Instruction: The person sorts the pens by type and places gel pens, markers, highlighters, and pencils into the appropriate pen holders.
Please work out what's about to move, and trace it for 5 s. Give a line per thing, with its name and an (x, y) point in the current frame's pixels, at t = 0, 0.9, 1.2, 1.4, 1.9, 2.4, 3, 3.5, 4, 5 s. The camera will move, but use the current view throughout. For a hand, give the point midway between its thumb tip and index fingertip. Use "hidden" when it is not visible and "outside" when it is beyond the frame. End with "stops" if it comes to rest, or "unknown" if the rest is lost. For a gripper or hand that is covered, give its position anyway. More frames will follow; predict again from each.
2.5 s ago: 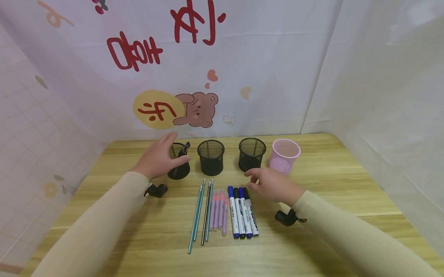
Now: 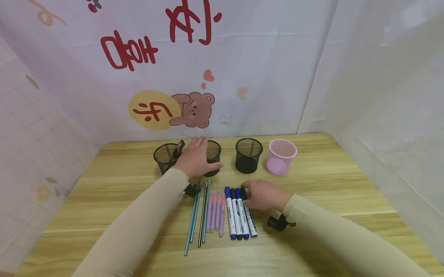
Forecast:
white marker with black cap: (249, 213) (253, 211) (253, 210) (253, 208) (251, 202) (249, 192) (245, 180) (244, 166) (243, 155) (237, 142)
right hand: (244, 196) (245, 197) (246, 195) (246, 192) (246, 184) (246, 174) (249, 162) (252, 151) (256, 143) (251, 136)

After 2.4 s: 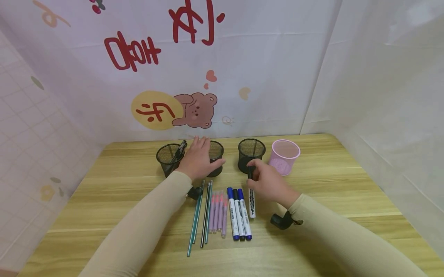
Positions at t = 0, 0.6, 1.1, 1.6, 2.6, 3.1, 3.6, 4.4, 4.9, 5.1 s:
white marker with black cap: (252, 192) (247, 181) (246, 167) (246, 155) (240, 143) (235, 143) (231, 145) (224, 148) (220, 150) (219, 151)
right hand: (248, 175) (252, 163) (255, 152) (259, 144) (253, 136) (248, 136) (243, 138) (235, 142) (232, 143) (231, 143)

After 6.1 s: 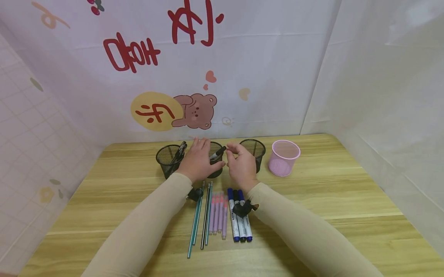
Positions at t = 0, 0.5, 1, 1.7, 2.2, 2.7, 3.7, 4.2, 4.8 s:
white marker with blue cap: (246, 218) (246, 218) (246, 218) (246, 218) (246, 218) (245, 215) (253, 212) stops
right hand: (227, 148) (231, 150) (235, 161) (240, 191) (240, 196) (240, 198) (244, 196) stops

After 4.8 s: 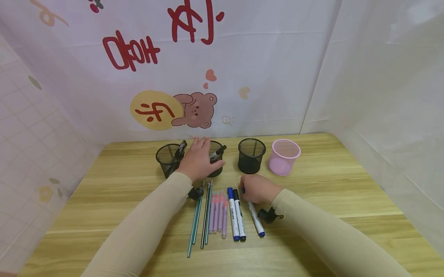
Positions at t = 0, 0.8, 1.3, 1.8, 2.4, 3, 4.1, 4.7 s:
white marker with blue cap: (253, 212) (253, 210) (250, 204) (247, 195) (241, 181) (240, 166) (242, 148) (241, 144)
right hand: (244, 195) (246, 193) (243, 185) (243, 176) (243, 163) (247, 151) (257, 138) (257, 135)

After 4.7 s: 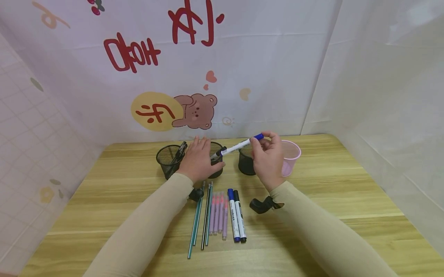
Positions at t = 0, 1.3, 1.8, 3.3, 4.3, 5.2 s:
white marker with blue cap: (241, 145) (228, 149) (223, 152) (217, 154) stops
right hand: (257, 136) (240, 141) (235, 144) (227, 155) (231, 179) (235, 195)

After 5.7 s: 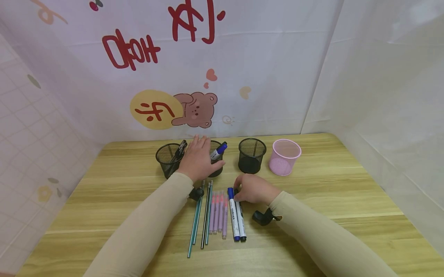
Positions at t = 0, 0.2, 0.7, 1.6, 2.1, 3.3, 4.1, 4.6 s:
white marker with black cap and black end: (240, 215) (241, 215) (246, 213) (250, 213) (249, 213) (249, 213) (249, 208) (246, 202)
right hand: (236, 197) (237, 196) (240, 196) (244, 197) (244, 198) (244, 198) (241, 191) (240, 182)

